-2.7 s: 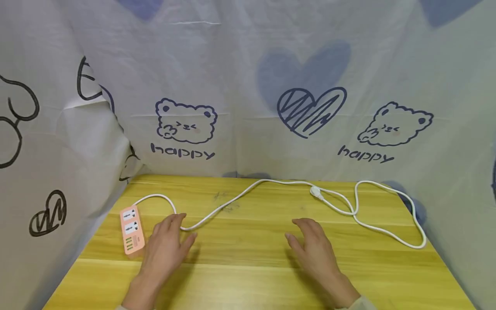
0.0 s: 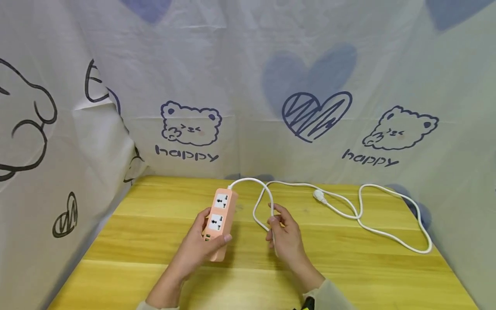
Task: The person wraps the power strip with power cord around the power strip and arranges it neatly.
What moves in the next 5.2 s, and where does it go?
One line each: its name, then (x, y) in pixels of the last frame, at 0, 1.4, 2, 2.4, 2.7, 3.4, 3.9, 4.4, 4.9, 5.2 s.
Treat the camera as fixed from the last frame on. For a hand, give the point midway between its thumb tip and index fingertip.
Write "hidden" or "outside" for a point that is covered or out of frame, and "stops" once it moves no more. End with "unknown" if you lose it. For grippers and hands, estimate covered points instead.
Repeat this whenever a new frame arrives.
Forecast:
pink power strip with white cord: (219, 223) (248, 236) (256, 256) (250, 231) (248, 221) (245, 235) (253, 256) (250, 248) (246, 232) (246, 231)
left hand: (223, 218) (249, 235) (257, 253) (250, 222) (246, 211) (245, 239) (251, 256) (250, 247) (246, 231) (246, 229)
right hand: (267, 207) (261, 242) (262, 228) (266, 218) (256, 227) (261, 237) (254, 228) (254, 221) (261, 229) (260, 229)

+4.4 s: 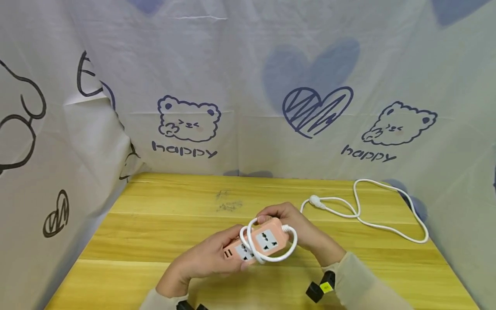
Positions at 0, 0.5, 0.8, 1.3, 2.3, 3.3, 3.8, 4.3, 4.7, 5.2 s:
pink power strip with white cord: (253, 245) (248, 229) (249, 229) (245, 216) (228, 203) (245, 248) (256, 256) (250, 216) (232, 196) (227, 196)
left hand: (251, 244) (247, 228) (248, 226) (244, 215) (229, 202) (240, 247) (247, 252) (242, 223) (232, 205) (222, 204)
right hand: (255, 218) (261, 226) (261, 226) (257, 220) (258, 226) (250, 230) (249, 219) (254, 220) (251, 215) (256, 223)

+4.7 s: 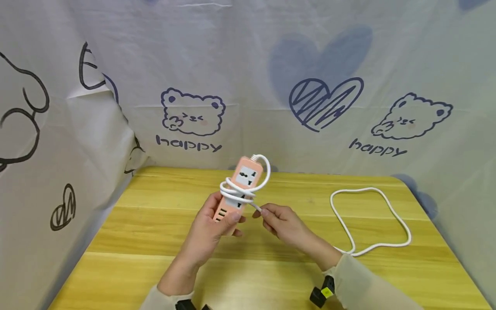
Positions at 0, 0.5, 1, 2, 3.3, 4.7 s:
pink power strip with white cord: (237, 192) (232, 192) (219, 185) (259, 246) (253, 204) (222, 185)
left hand: (237, 201) (227, 199) (216, 194) (246, 241) (246, 214) (217, 197)
right hand: (256, 211) (261, 219) (262, 229) (258, 219) (258, 209) (265, 228)

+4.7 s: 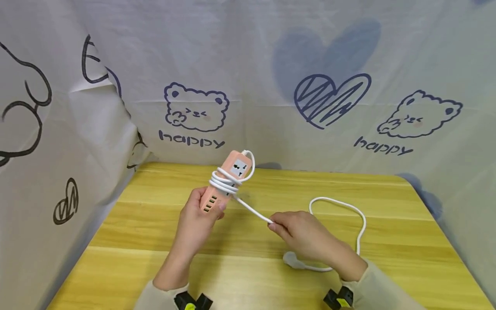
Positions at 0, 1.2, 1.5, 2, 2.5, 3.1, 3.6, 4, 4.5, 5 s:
pink power strip with white cord: (226, 182) (256, 231) (267, 247) (268, 227) (259, 200) (232, 181) (206, 171) (209, 175) (221, 182) (237, 197)
left hand: (220, 194) (243, 228) (254, 242) (254, 227) (249, 210) (225, 194) (204, 186) (202, 187) (211, 193) (223, 204)
right hand: (268, 225) (262, 211) (264, 203) (261, 207) (258, 218) (263, 222) (263, 224) (269, 218) (265, 223) (263, 221)

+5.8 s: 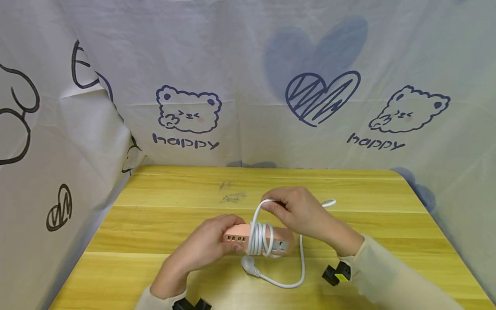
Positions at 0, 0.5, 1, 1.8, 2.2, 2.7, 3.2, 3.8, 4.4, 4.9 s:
pink power strip with white cord: (259, 239) (263, 238) (248, 196) (228, 182) (209, 177) (207, 179) (203, 185) (251, 235) (258, 248) (265, 240)
left hand: (245, 234) (249, 232) (240, 206) (223, 195) (208, 189) (205, 190) (196, 195) (236, 232) (245, 244) (250, 236)
right hand: (259, 204) (255, 202) (249, 208) (255, 213) (269, 215) (274, 215) (279, 207) (271, 192) (250, 191) (265, 180)

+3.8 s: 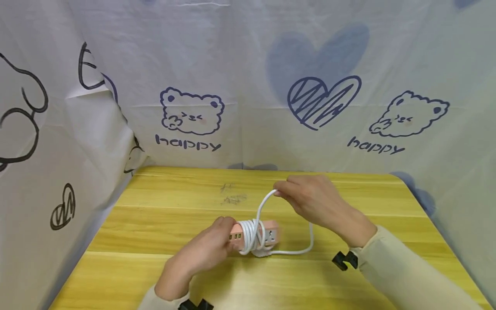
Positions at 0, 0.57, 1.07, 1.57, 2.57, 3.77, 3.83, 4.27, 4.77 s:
pink power strip with white cord: (253, 236) (260, 249) (267, 241) (255, 206) (225, 185) (256, 237) (258, 238) (260, 232) (240, 193)
left hand: (237, 233) (247, 245) (252, 237) (242, 211) (217, 196) (241, 235) (242, 236) (245, 232) (232, 204)
right hand: (273, 193) (252, 192) (267, 182) unknown

